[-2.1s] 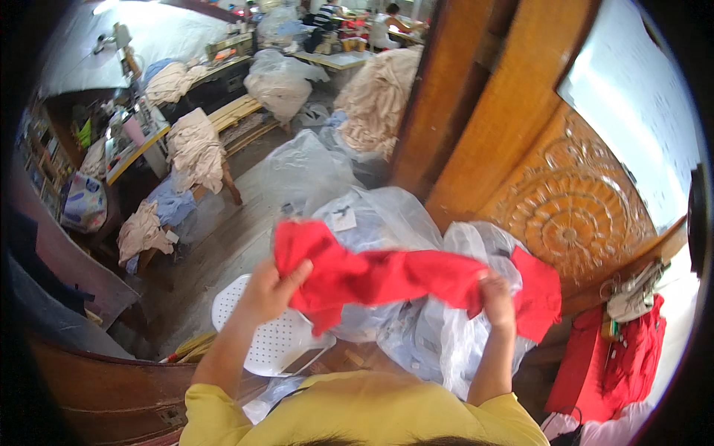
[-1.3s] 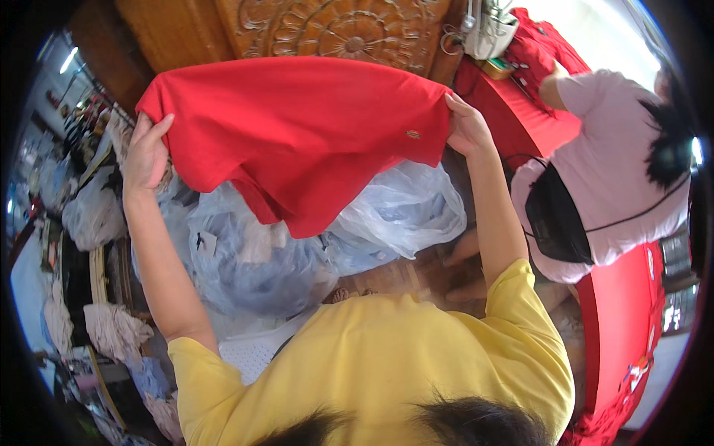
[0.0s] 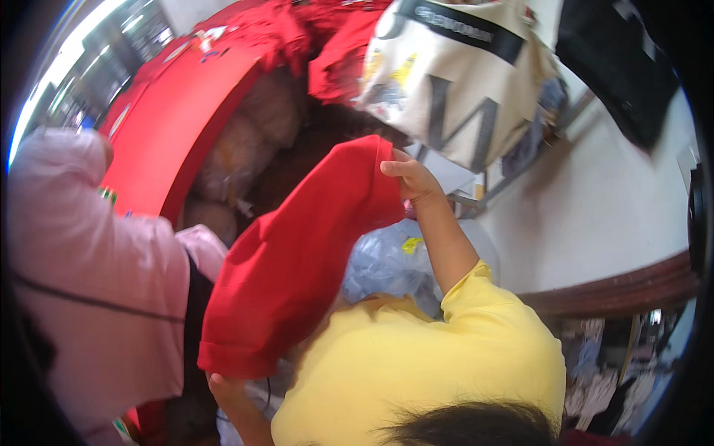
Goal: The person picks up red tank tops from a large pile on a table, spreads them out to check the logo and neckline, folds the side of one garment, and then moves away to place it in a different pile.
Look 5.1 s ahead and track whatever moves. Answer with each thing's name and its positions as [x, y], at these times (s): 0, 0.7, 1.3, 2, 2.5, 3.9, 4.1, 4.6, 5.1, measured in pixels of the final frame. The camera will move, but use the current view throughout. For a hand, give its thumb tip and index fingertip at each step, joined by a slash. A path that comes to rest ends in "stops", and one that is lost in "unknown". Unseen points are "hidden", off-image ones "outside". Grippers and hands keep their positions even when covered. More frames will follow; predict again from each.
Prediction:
red garment with small hem label: [299, 254] [364, 256] [243, 140] [198, 64] [229, 73] stops
red Dickies tank top: hidden hidden hidden hidden hidden hidden hidden [243, 18] [229, 10]
left hand: [209, 364]/[211, 333] [279, 255]/[287, 253] [159, 166]/[166, 157] [188, 83]/[190, 84] unknown
right hand: [383, 159]/[366, 154] [439, 202]/[438, 209] [339, 133]/[335, 131] [206, 46]/[208, 44] [222, 56]/[224, 56] [201, 68]/[203, 59] [195, 63]/[192, 57] [229, 24]/[230, 24] [219, 20]/[219, 21]

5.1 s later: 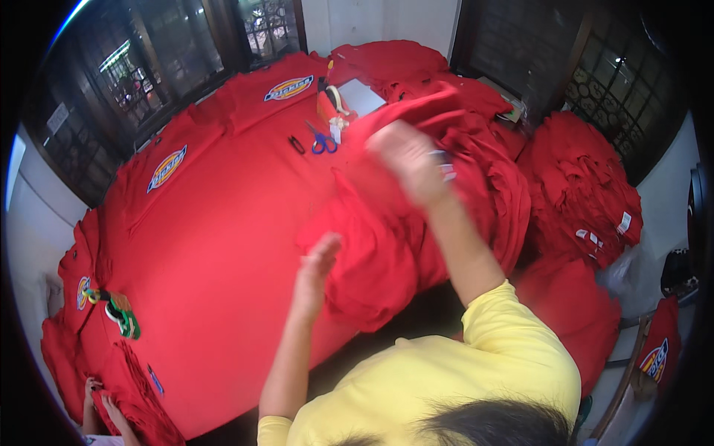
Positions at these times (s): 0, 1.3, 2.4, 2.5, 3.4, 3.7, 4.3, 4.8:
red Dickies tank top: [418, 139] [305, 430] [239, 432] [221, 371] [257, 335] [256, 332] [257, 329] [252, 332]
left hand: [304, 253]/[331, 237] outside outside/[140, 442] [105, 376]/[108, 355] [175, 286]/[172, 285] [170, 280]/[169, 284] [209, 260]/[203, 260] [172, 283]/[162, 283]
right hand: [380, 154]/[380, 157] [370, 371]/[370, 360] [354, 223]/[332, 212] [293, 185]/[281, 176] [233, 222]/[236, 217] [232, 219]/[238, 216] [235, 223]/[239, 219] [242, 216]/[244, 210]

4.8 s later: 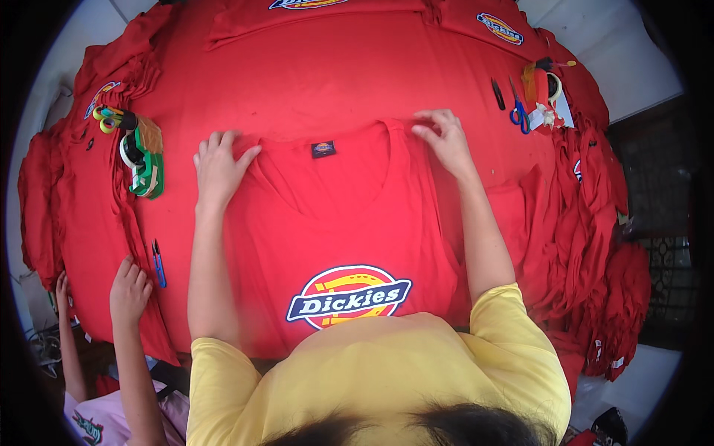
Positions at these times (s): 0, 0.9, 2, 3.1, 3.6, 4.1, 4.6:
red Dickies tank top: [348, 268] [357, 257] [343, 267] [372, 306] [388, 323] [385, 319] [385, 329]
left hand: [254, 144]/[235, 137] [398, 116]/[388, 120] [236, 168]/[227, 179] [400, 360]/[389, 287] [387, 372]/[399, 287] [324, 309]/[353, 258] [416, 388]/[405, 306]
right hand: [414, 123]/[417, 116] [432, 128]/[436, 136] [436, 148]/[417, 151] [377, 328]/[368, 300] [393, 336]/[376, 295] [416, 334]/[391, 274] [429, 379]/[388, 317]

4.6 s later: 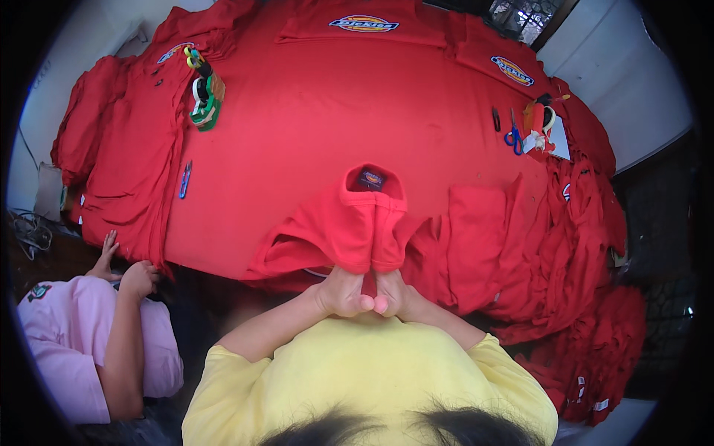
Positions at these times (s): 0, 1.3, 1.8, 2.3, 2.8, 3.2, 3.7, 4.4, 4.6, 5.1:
red Dickies tank top: [351, 240] [352, 263] [337, 219] [340, 227] [337, 230] [336, 226] [341, 166] [347, 187] [348, 186] [350, 211]
left hand: [367, 312]/[373, 230] [155, 144]/[181, 97] [250, 214]/[240, 204] [319, 253]/[314, 229] [322, 280]/[322, 256] [212, 202]/[209, 201] [252, 160]/[240, 128] [224, 271]/[221, 256] [216, 273]/[219, 258] [180, 293]/[189, 281]
right hand: [381, 306]/[357, 239] [554, 166]/[539, 135] [427, 221]/[433, 222] [368, 243]/[371, 228] [395, 242]/[385, 226] [490, 184]/[491, 176] [451, 167]/[449, 154] [473, 262]/[477, 256] [495, 262]/[489, 248] [521, 281]/[514, 277]

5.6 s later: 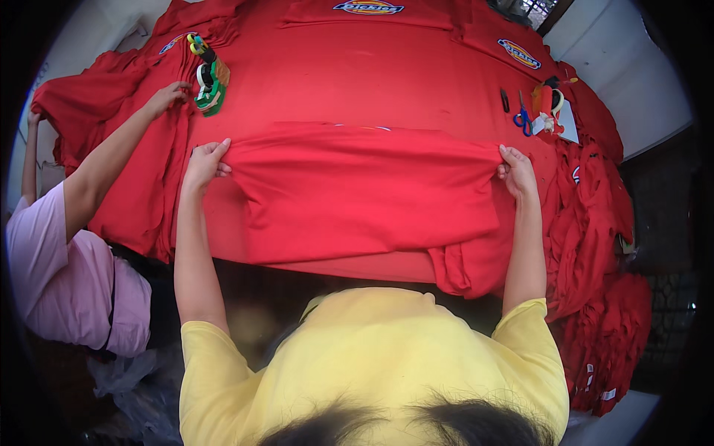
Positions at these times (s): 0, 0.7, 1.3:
red Dickies tank top: [363, 192] [378, 195] [366, 196]
left hand: [228, 140]/[227, 153] [206, 166]/[217, 166] [224, 233]/[228, 227]
right hand: [501, 146]/[502, 152] [512, 175]/[515, 171] [508, 211]/[508, 214]

